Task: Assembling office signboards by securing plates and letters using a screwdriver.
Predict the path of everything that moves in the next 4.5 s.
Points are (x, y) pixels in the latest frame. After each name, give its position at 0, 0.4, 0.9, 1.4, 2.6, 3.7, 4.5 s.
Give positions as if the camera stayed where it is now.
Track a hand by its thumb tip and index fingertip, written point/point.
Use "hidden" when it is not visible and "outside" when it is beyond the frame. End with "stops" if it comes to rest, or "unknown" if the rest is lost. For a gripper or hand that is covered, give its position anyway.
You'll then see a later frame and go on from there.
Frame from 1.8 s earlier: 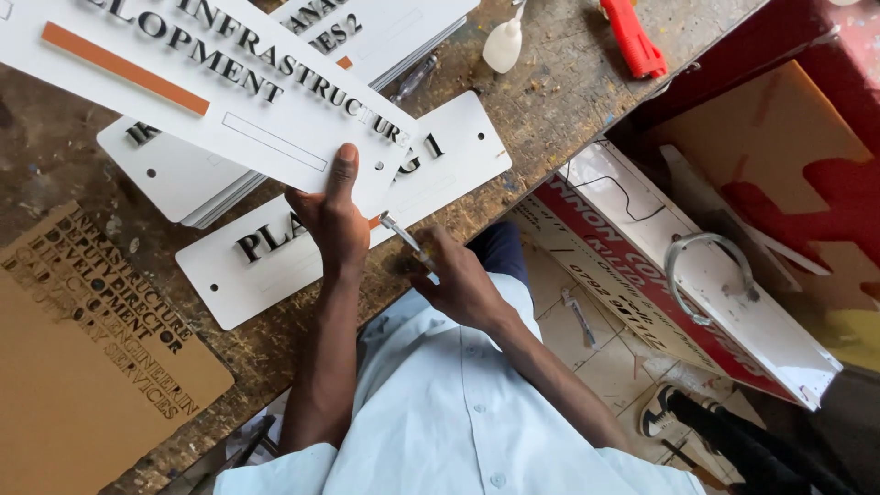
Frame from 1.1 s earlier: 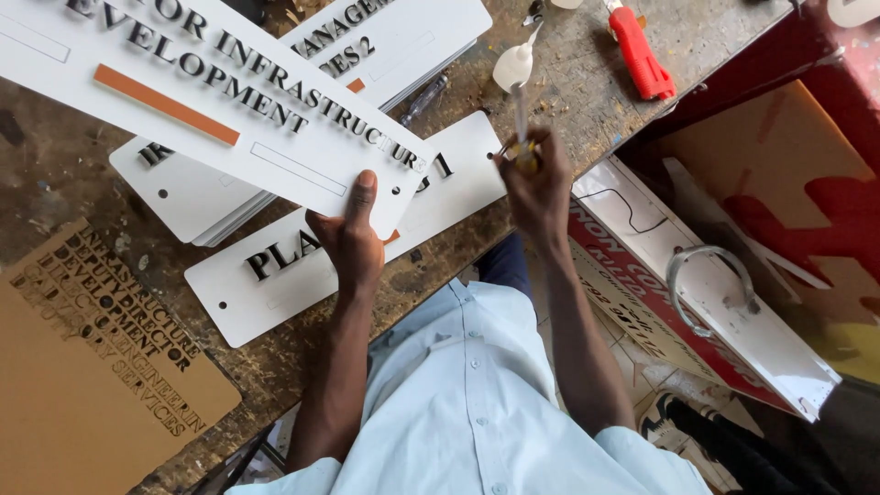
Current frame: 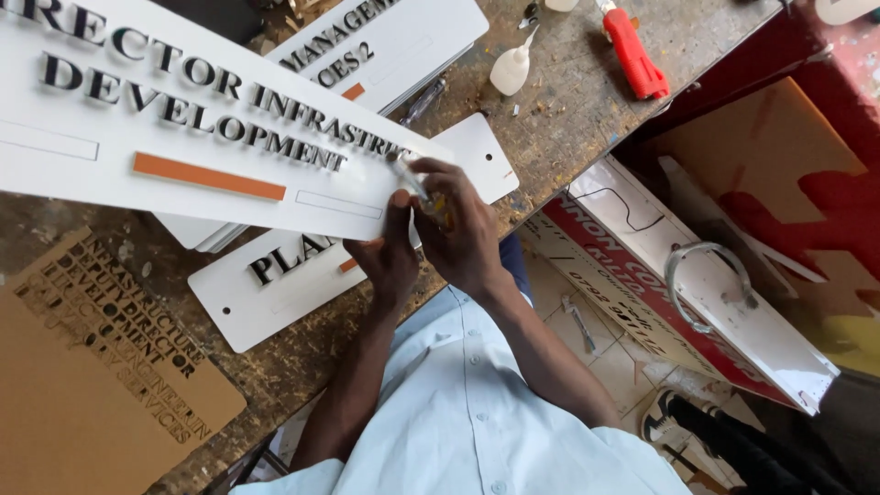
white 'Deputy Director Infrastructure Development' sign: (193, 121) (207, 128) (240, 159) (243, 225) (231, 164) (283, 307) (247, 284)
yellow-handled screwdriver: (426, 197) (501, 172) (534, 176) (542, 165) (566, 72) stops
left hand: (402, 193)/(379, 171) (404, 195)/(395, 188) (416, 203)/(378, 176) (362, 217)/(321, 189) (339, 203)/(322, 185) (371, 295)/(339, 283) (332, 284)/(301, 270)
right hand: (414, 204)/(421, 191) (473, 182)/(488, 169) (503, 176)/(526, 156) (527, 157)/(532, 141) (505, 120)/(494, 108) (547, 134)/(536, 128) (582, 50)/(575, 45)

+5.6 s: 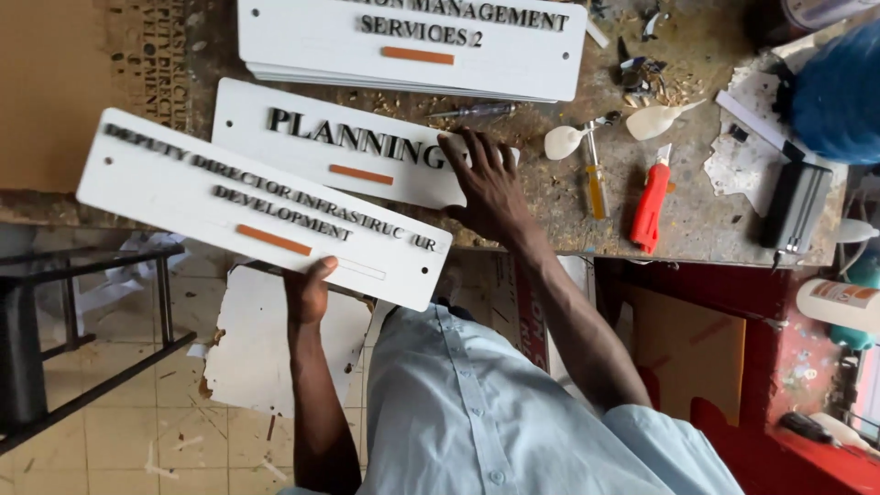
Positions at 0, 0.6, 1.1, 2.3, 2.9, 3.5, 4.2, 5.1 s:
white 'Deputy Director Infrastructure Development' sign: (272, 210) (238, 197) (223, 153) (332, 157) (359, 174) (364, 154) (375, 94) (377, 116)
white 'Planning 1' sign: (360, 143) (365, 129) outside (380, 21) stops
left hand: (337, 256)/(305, 214) (298, 251)/(263, 201) (288, 208)/(259, 160) (392, 195)/(396, 184) (363, 218)/(361, 209) (221, 169)/(190, 146) (211, 125)/(179, 107) (222, 129)/(194, 114)
right hand: (448, 216)/(442, 138) (454, 169)/(466, 122) (436, 93)/(455, 29) (494, 160)/(505, 132) (500, 194)/(515, 163) (518, 166)/(532, 130) (548, 125)/(578, 83) (528, 141)/(568, 107)

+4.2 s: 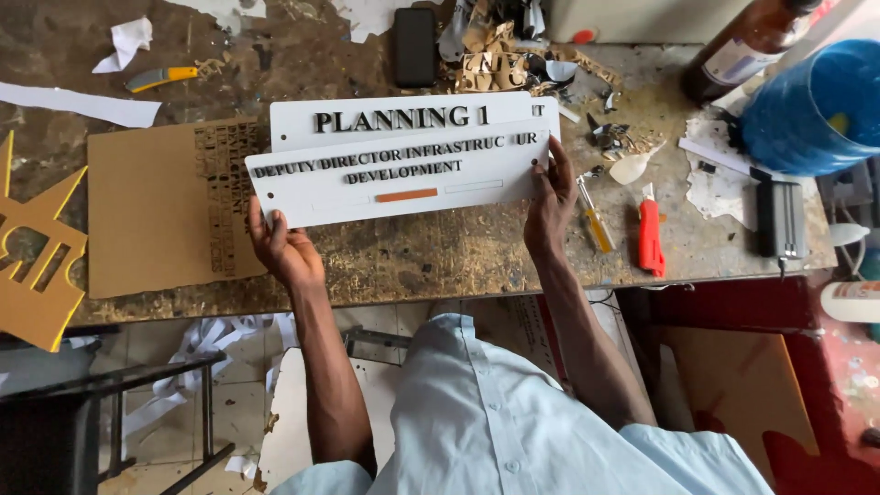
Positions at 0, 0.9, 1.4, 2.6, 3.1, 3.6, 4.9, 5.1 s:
white 'Deputy Director Infrastructure Development' sign: (401, 170) (396, 193) (392, 200) (390, 209) (397, 225) (418, 199) (406, 216) (403, 224)
left hand: (276, 215)/(251, 205) (280, 221)/(258, 213) (284, 224)/(258, 213) (279, 231)/(258, 218) (285, 244)/(267, 229) (265, 236)/(268, 225) (307, 264)/(284, 256) (285, 268)/(267, 268)
right hand: (537, 169)/(553, 136) (525, 186)/(550, 157) (517, 198)/(537, 170) (517, 207)/(531, 184) (525, 219)/(539, 196) (560, 208)/(567, 189) (547, 220)/(548, 202) (536, 217)/(537, 199)

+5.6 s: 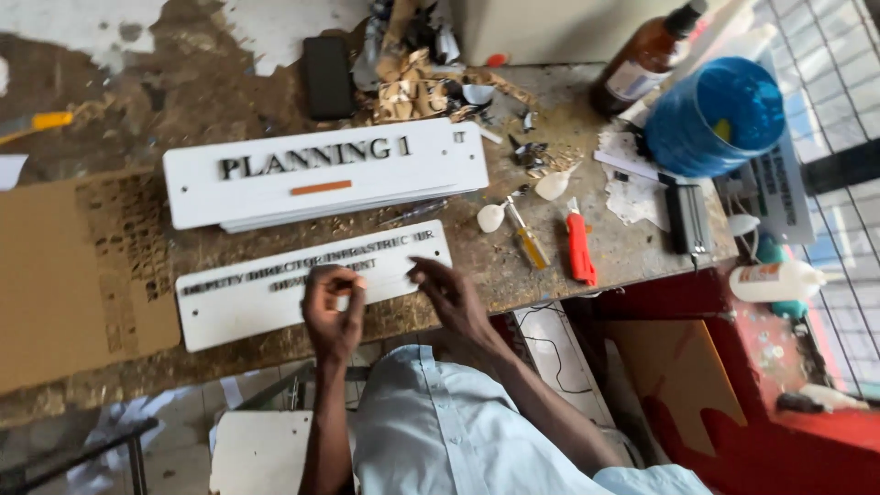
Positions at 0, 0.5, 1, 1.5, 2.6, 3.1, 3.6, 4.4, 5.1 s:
brown sheet with cut-out letters: (80, 278) (80, 278) (80, 278) (80, 278) (80, 278) (58, 271) (48, 264) (49, 252) (37, 257)
left hand: (359, 279)/(350, 276) (399, 272)/(386, 249) (394, 265)/(385, 235) (398, 299)/(392, 236) (237, 330)/(207, 278) (152, 346)/(139, 307) (167, 327)/(152, 302) (100, 294)/(86, 268) (119, 311)/(121, 308)
right hand: (409, 279)/(403, 261) (427, 272)/(424, 276) (443, 253)/(451, 255) (436, 269)/(444, 275) (295, 325)/(292, 316) (157, 340)/(163, 334) (154, 315)/(153, 309) (157, 311)/(156, 303) (115, 335)/(127, 329)

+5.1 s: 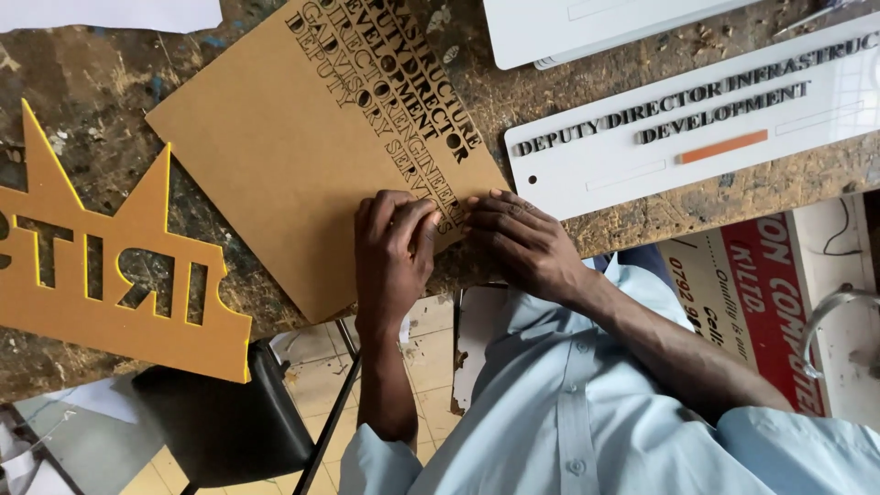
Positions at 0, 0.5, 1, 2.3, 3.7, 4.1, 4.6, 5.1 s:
brown sheet with cut-out letters: (327, 144) (330, 146) (344, 142) (454, 206) (358, 165) (394, 168) (404, 152) (431, 152)
left hand: (439, 213)/(435, 208) (437, 213)/(439, 209) (436, 222)/(440, 211) (601, 232)/(605, 174) (479, 243)/(447, 183) (521, 228)/(463, 172) (531, 208)/(481, 163) (534, 201)/(500, 164)
right hand: (481, 256)/(466, 239) (468, 247)/(464, 227) (516, 243)/(500, 223) (813, 155)/(860, 118) (528, 211)/(517, 196) (543, 191)/(539, 176) (526, 213)/(533, 189) (528, 219)/(539, 192)

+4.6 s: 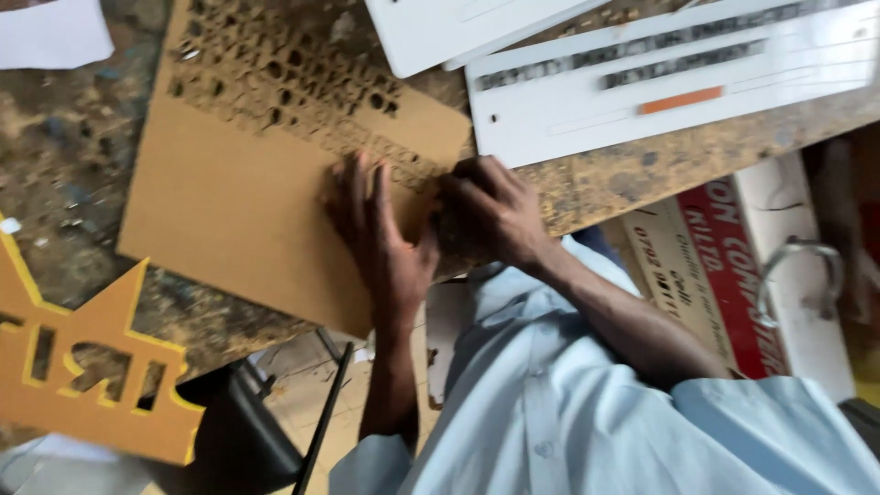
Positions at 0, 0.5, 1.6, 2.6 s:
brown sheet with cut-out letters: (291, 165) (315, 163) (290, 181) (273, 183)
left hand: (444, 204)/(387, 165) (445, 197)/(405, 164) (438, 202)/(375, 161) (424, 224)/(379, 179)
right hand: (440, 209)/(443, 184) (443, 215)/(448, 187) (468, 199)/(448, 173) (451, 204)/(436, 191)

